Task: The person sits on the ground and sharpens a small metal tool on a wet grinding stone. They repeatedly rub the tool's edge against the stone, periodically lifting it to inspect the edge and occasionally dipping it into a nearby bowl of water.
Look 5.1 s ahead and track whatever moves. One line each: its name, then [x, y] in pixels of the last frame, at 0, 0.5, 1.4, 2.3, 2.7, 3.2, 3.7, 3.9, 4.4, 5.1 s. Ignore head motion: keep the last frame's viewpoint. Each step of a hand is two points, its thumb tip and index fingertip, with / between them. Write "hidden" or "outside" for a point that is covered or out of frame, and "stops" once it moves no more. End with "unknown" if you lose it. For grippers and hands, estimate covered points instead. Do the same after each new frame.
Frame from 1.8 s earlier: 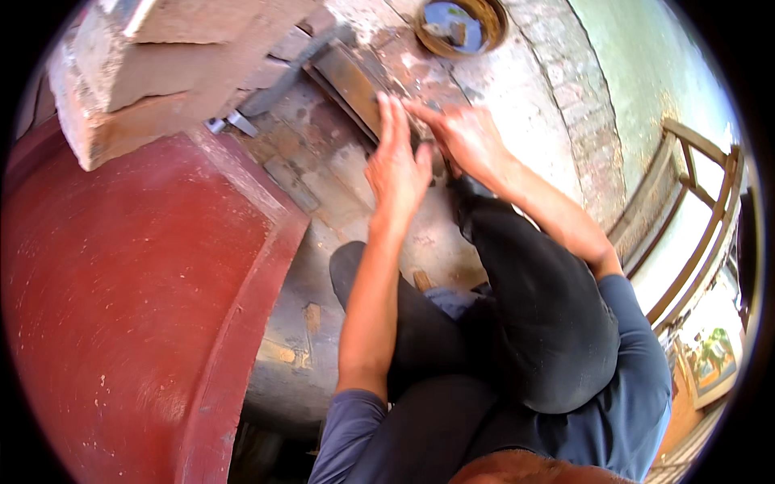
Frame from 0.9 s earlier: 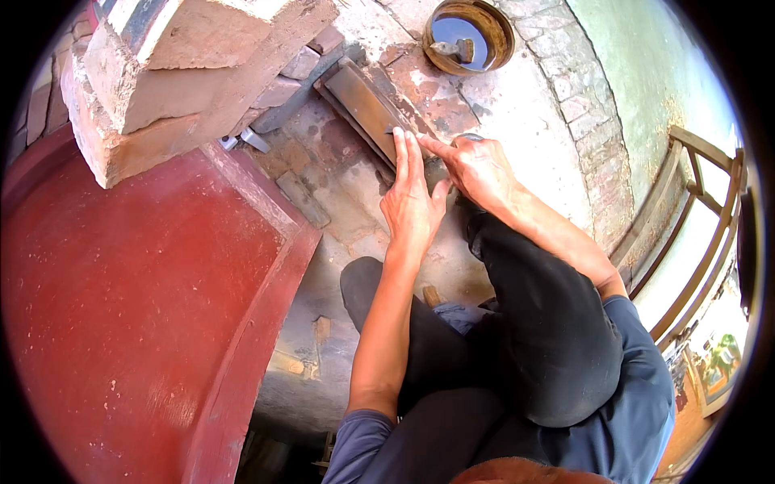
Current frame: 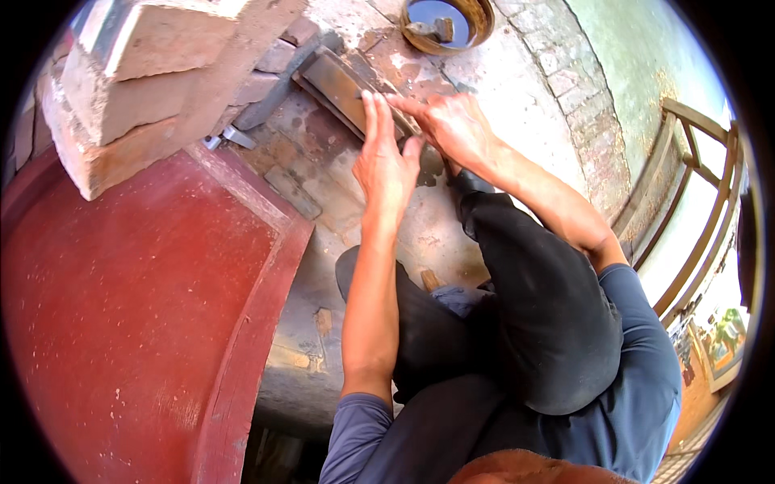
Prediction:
small metal chisel with wooden handle: [391, 102] [416, 127] [415, 117] [406, 105] [409, 105] [396, 94] [412, 110] [398, 95] [413, 113] [411, 113]
left hand: [421, 145]/[379, 96] [433, 168]/[396, 117] [425, 161]/[396, 113] [429, 147]/[389, 106] [430, 145]/[388, 108] [433, 136]/[385, 101] [442, 152]/[393, 112] [433, 137]/[381, 100] [445, 150]/[391, 110] [444, 153]/[392, 112]
right hand: [430, 132]/[402, 102] [438, 145]/[413, 117] [427, 122]/[429, 135] [431, 111]/[407, 99] [432, 109]/[412, 99] [430, 101]/[405, 91] [438, 112]/[414, 102] [432, 104]/[409, 95] [438, 113]/[416, 101] [443, 113]/[415, 103]

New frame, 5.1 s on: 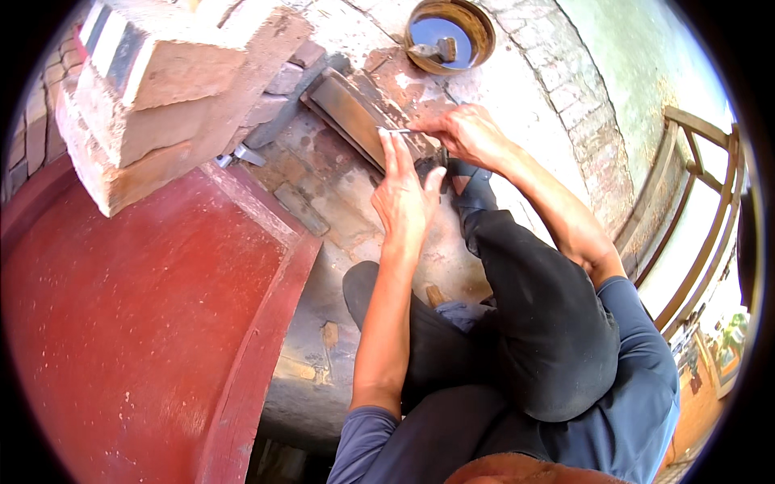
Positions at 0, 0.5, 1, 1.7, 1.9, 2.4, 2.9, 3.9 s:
small metal chisel with wooden handle: [407, 131] [385, 113] [407, 129] [407, 131] [387, 114] [409, 129] [416, 122] [398, 132]
left hand: [440, 169]/[388, 131] [424, 152]/[372, 115] [437, 165]/[385, 126] [438, 167]/[385, 129] [423, 152]/[372, 115] [440, 166]/[387, 128] [437, 189]/[417, 157] [416, 169]/[379, 127]
right hand: [437, 130]/[410, 121] [418, 117]/[397, 109] [428, 127]/[406, 116] [431, 129]/[406, 120] [416, 119]/[396, 107] [427, 128]/[409, 117] [430, 129]/[427, 126] [432, 155]/[404, 125]

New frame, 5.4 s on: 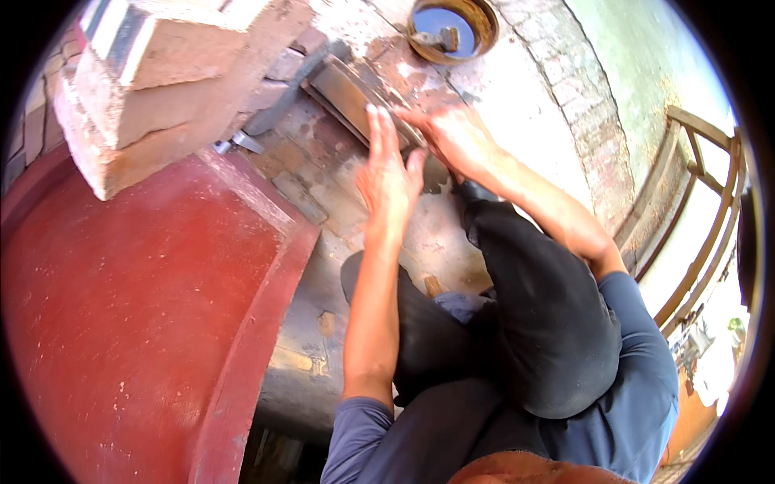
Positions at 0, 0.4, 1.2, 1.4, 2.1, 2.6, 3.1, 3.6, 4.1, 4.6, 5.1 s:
small metal chisel with wooden handle: [396, 115] [407, 127] [395, 116] [405, 124] [413, 118] [414, 112] [402, 105] [396, 101] [409, 116] [390, 98] [401, 108]
left hand: [424, 154]/[382, 111] [427, 160]/[385, 117] [424, 153]/[380, 109] [425, 156]/[384, 112] [420, 165]/[392, 128] [418, 153]/[387, 111] [433, 140]/[382, 101] [439, 145]/[384, 103] [443, 154]/[389, 112] [430, 140]/[376, 98] [438, 149]/[386, 108]
right hand: [433, 138]/[404, 109] [431, 141]/[409, 118] [427, 136]/[404, 112] [436, 140]/[407, 110] [426, 123]/[425, 131] [430, 111]/[425, 110] [432, 108]/[405, 97] [431, 107]/[403, 97] [438, 119]/[409, 106] [425, 108]/[398, 94] [432, 116]/[404, 101]

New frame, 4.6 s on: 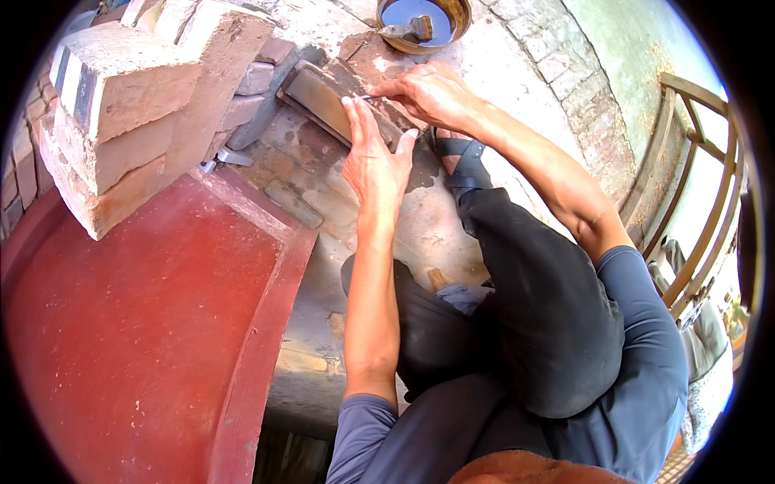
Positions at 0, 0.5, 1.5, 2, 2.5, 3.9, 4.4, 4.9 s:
small metal chisel with wooden handle: [371, 97] [383, 105] [365, 97] [389, 111] [508, 90] [469, 430] [472, 431] [475, 440]
left hand: [417, 135]/[356, 98] [425, 143]/[368, 107] [410, 136]/[354, 100] [427, 146]/[370, 108] [423, 203]/[404, 176] [470, 429]/[466, 418] [475, 418]/[468, 414] [472, 428]/[465, 426]
right hand: [408, 102]/[379, 92] [416, 110]/[386, 98] [402, 105]/[379, 93] [414, 112]/[390, 99] [509, 113]/[501, 100] [488, 424]/[474, 406] [471, 434]/[461, 417] [483, 460]/[470, 442]

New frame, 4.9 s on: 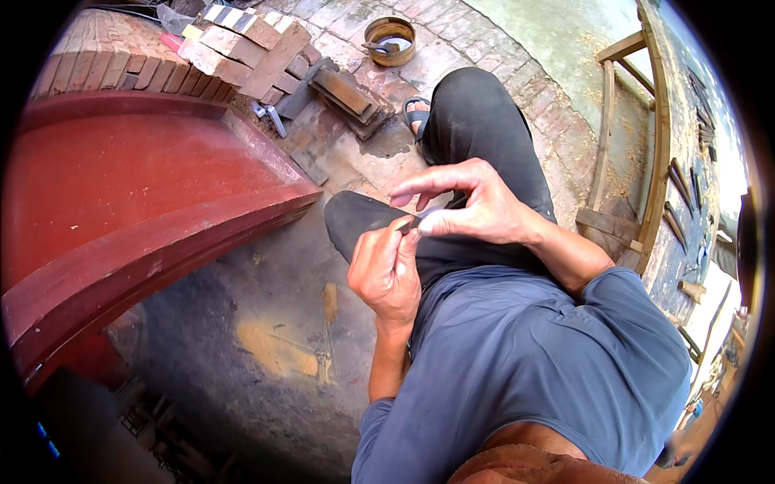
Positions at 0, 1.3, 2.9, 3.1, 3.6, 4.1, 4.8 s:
small metal chisel with wooden handle: [412, 225] [405, 217] [397, 197] [376, 143] [368, 90] [369, 98] [363, 93]
left hand: [412, 227]/[402, 218] [409, 221]/[400, 211] [376, 194]/[369, 185] [352, 142]/[356, 129] [389, 125]/[369, 111] [387, 120]/[360, 96] [385, 116]/[355, 92]
right hand: [419, 231]/[394, 191] [429, 248]/[410, 223] [419, 225]/[391, 180] [410, 155]/[378, 135] [387, 90]/[373, 86] [387, 104]/[373, 95] [384, 101]/[367, 90]

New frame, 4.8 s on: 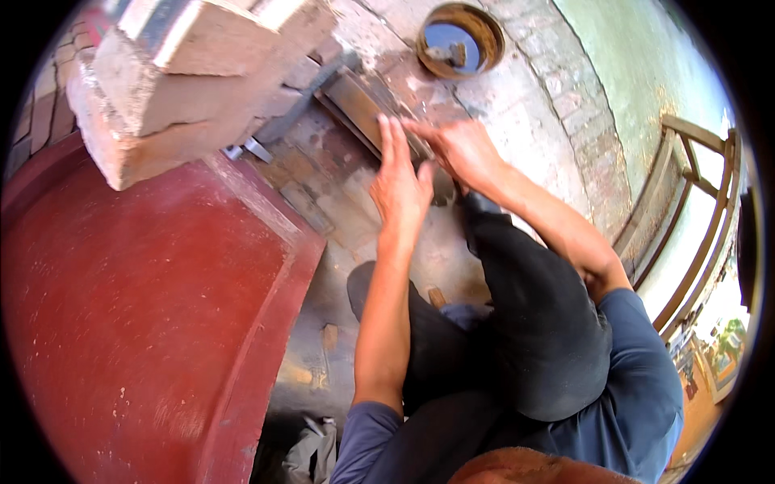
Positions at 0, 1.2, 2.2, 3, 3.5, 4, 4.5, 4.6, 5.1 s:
small metal chisel with wooden handle: [404, 126] [405, 129] [402, 129] [418, 140] [423, 133] [417, 130] [409, 123] [423, 139] [407, 139]
left hand: [431, 169]/[392, 122] [430, 170]/[389, 122] [433, 169]/[392, 121] [433, 179]/[407, 136] [427, 170]/[396, 130] [442, 168]/[398, 126] [441, 166]/[394, 125] [447, 174]/[402, 132] [407, 151]/[372, 117]
right hand: [437, 153]/[411, 124] [435, 149]/[411, 126] [437, 151]/[413, 125] [437, 144]/[433, 145] [441, 136]/[432, 132] [447, 138]/[421, 124] [446, 140]/[416, 123] [455, 148]/[427, 132] [401, 149]/[394, 127]

